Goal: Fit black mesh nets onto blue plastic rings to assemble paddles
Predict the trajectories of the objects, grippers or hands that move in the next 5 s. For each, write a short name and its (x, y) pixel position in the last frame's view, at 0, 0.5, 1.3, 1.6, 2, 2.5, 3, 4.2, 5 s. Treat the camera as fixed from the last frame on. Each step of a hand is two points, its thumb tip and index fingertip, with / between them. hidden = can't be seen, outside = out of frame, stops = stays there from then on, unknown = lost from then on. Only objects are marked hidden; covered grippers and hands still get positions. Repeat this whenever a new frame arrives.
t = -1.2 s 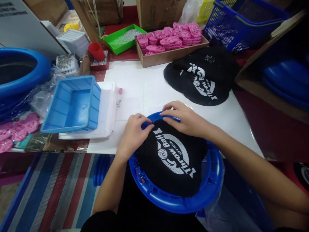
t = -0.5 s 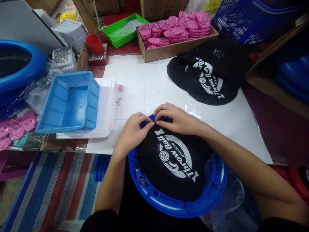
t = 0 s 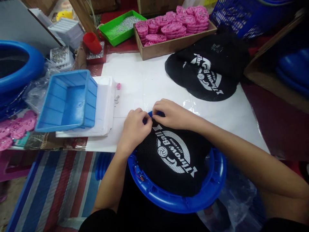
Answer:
blue plastic ring: (177, 161) (174, 164) (169, 161) (170, 164) (171, 165) (171, 164) (171, 163) (172, 164) (172, 165)
black mesh net with white logo: (172, 153) (169, 157) (166, 156) (166, 158) (167, 156) (168, 156) (167, 156) (167, 156) (168, 159)
left hand: (148, 118)/(149, 123) (140, 128)/(138, 135) (153, 124)/(157, 125) (151, 122)/(153, 125) (149, 118)/(153, 123) (148, 119)/(153, 123) (158, 117)/(162, 119) (156, 117)/(158, 117) (148, 126)/(149, 126)
right hand: (154, 116)/(155, 119) (173, 123)/(171, 123) (167, 124)/(167, 126) (166, 121)/(169, 124) (168, 116)/(166, 120) (170, 115)/(170, 121) (169, 115)/(168, 119) (161, 116)/(161, 120) (186, 128)/(179, 127)

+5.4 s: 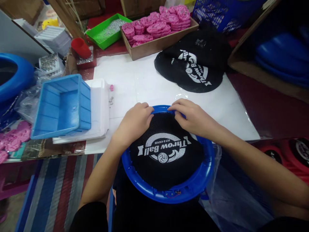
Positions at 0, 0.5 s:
right hand: (175, 113)/(166, 114) (160, 112)/(161, 114)

